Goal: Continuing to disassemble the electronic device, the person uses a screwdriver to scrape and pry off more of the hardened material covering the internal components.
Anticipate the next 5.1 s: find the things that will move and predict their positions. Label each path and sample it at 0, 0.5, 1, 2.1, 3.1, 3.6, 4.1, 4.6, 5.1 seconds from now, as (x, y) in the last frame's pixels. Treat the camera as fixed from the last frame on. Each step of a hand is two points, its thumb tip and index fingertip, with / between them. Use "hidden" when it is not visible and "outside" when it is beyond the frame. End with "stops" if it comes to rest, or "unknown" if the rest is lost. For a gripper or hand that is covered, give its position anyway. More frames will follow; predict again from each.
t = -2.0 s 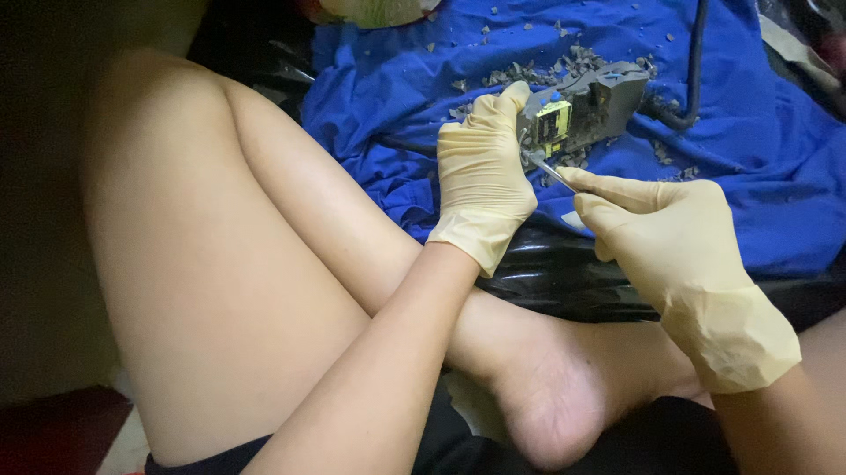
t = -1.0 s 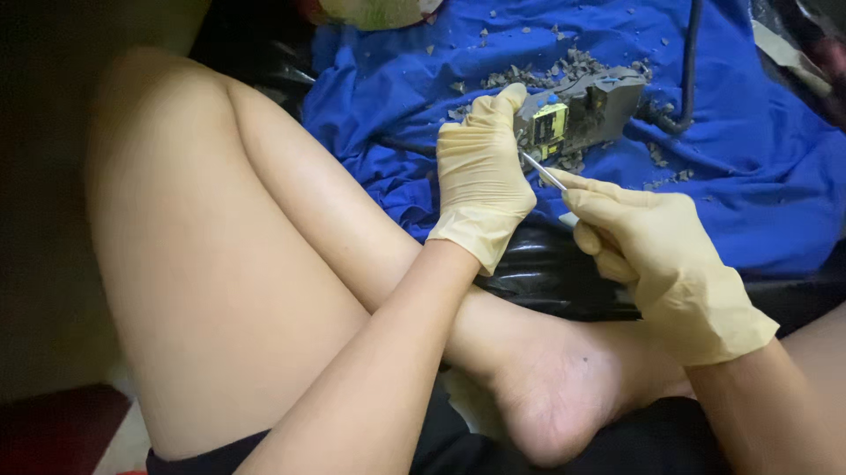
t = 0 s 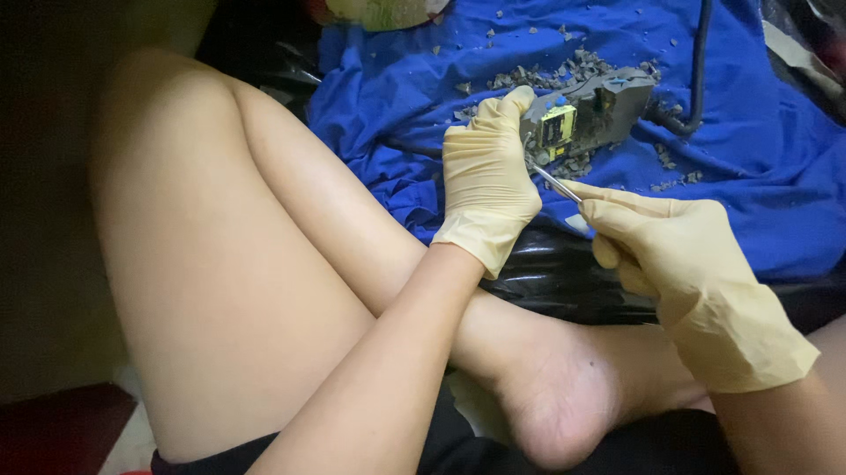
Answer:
flathead screwdriver: (575, 198) (565, 196) (570, 195) (569, 190) (570, 199) (569, 200) (594, 187) (582, 193) (587, 175)
right hand: (586, 202)/(571, 195) (575, 202)/(563, 186) (578, 206)/(563, 183) (580, 189)/(553, 186) (575, 194)/(553, 197) (577, 196)/(548, 192) (609, 194)/(595, 177) (594, 186)/(572, 196) (593, 166)/(656, 185)

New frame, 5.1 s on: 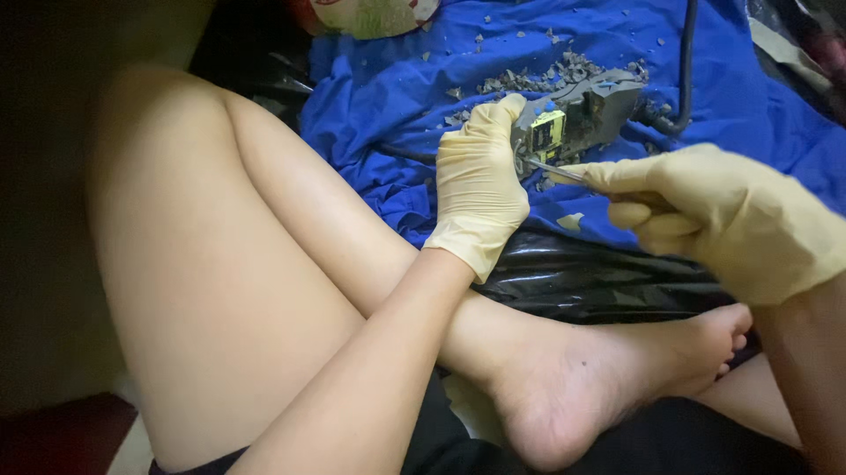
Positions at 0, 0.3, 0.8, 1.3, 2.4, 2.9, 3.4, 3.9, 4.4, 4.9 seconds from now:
flathead screwdriver: (579, 178) (585, 194) (570, 195) (571, 194) (575, 206) (566, 208) (562, 209) (561, 208) (555, 206) (554, 207)
right hand: (584, 169)/(647, 187) (594, 191)/(587, 216) (586, 209)/(567, 188) (579, 192)/(564, 193) (580, 196)/(582, 214) (574, 201)/(556, 211) (569, 203)/(547, 213) (567, 200)/(536, 201) (556, 194)/(537, 208) (553, 194)/(576, 227)

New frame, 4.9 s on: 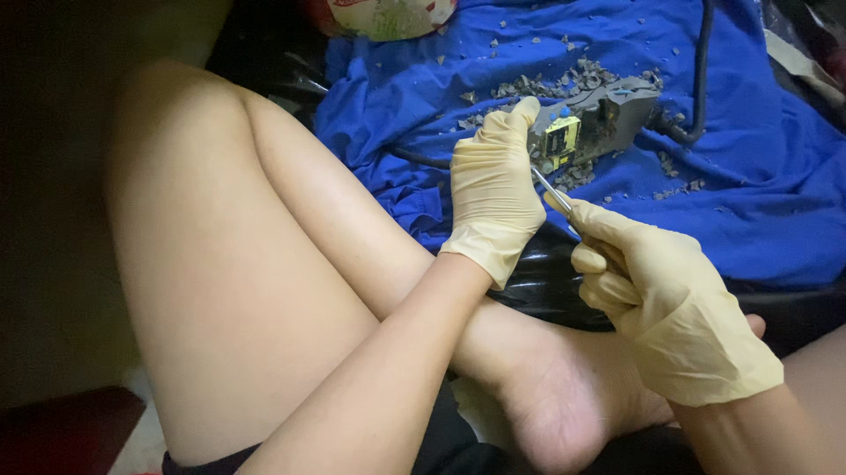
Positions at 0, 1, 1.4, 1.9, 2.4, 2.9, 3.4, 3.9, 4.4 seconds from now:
flathead screwdriver: (571, 211) (566, 206) (563, 207) (563, 207) (575, 198) (578, 201) (557, 199) (547, 205) (570, 201)
right hand: (570, 198)/(593, 231) (560, 189)/(593, 232) (557, 190)/(606, 235) (569, 199)/(582, 236) (581, 195)/(569, 203) (590, 198)/(582, 220) (566, 204)/(551, 194) (555, 208)/(544, 192) (580, 208)/(569, 194)

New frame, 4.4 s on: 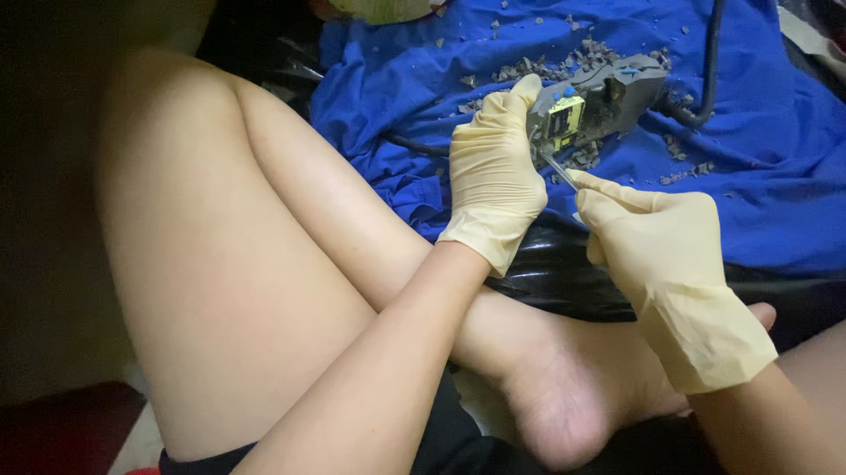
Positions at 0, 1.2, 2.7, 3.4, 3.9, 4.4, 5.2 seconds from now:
flathead screwdriver: (572, 185) (657, 147) (608, 114) (572, 154) (573, 178) (592, 199) (576, 195)
right hand: (583, 192)/(571, 178) (649, 165)/(660, 127) (610, 141)/(611, 121) (568, 174)/(569, 168) (567, 189)/(563, 220) (596, 190)/(586, 223) (582, 186)/(563, 197)

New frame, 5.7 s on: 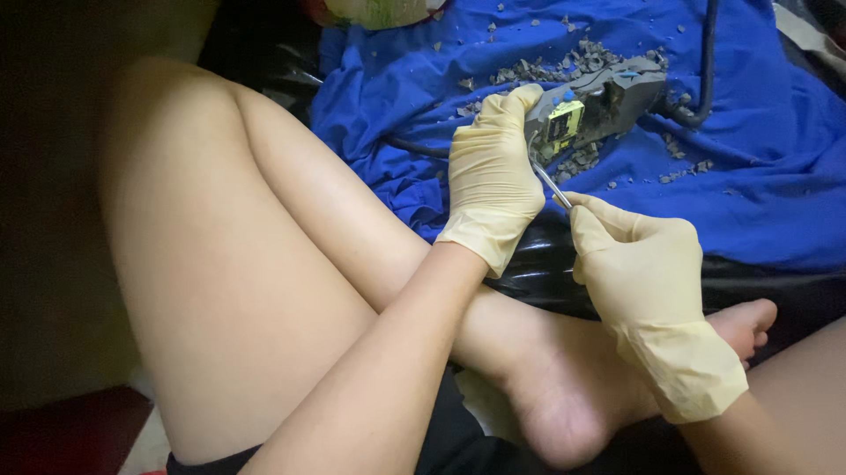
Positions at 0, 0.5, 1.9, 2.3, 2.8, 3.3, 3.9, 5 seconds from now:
flathead screwdriver: (566, 203) (571, 199) (565, 197) (561, 192) (571, 195) (586, 197) (576, 191) (574, 192)
right hand: (580, 212)/(564, 199) (586, 208)/(571, 196) (575, 205)/(571, 197) (572, 201)/(563, 190) (581, 193)/(566, 187) (596, 197)/(572, 185) (587, 205)/(583, 190) (588, 204)/(580, 191)

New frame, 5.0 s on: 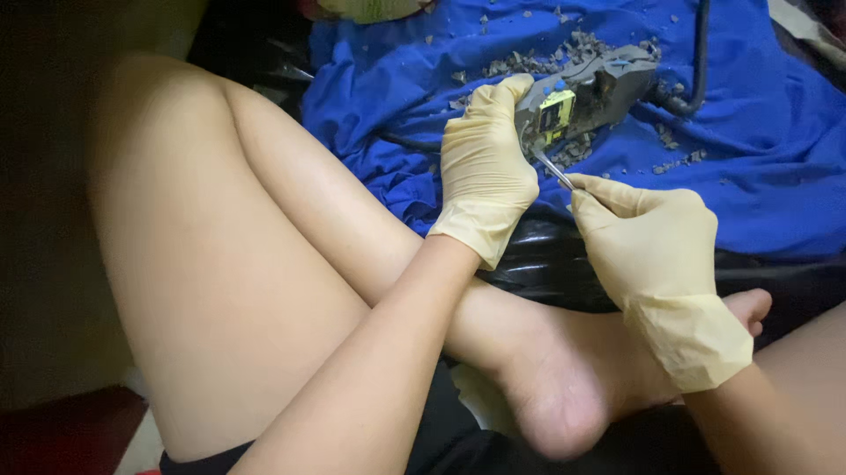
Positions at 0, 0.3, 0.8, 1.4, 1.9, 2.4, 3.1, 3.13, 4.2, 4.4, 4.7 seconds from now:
flathead screwdriver: (567, 183) (566, 184) (563, 178) (572, 181) (567, 177) (569, 177) (580, 189) (581, 189) (584, 176) stops
right hand: (581, 196)/(573, 183) (579, 196)/(569, 183) (572, 190)/(567, 175) (582, 188)/(572, 179) (578, 186)/(569, 173) (578, 180)/(568, 174) (587, 184)/(572, 201) (589, 185)/(576, 196) (594, 181)/(590, 184) (595, 179)/(586, 176) (595, 184)/(581, 190)

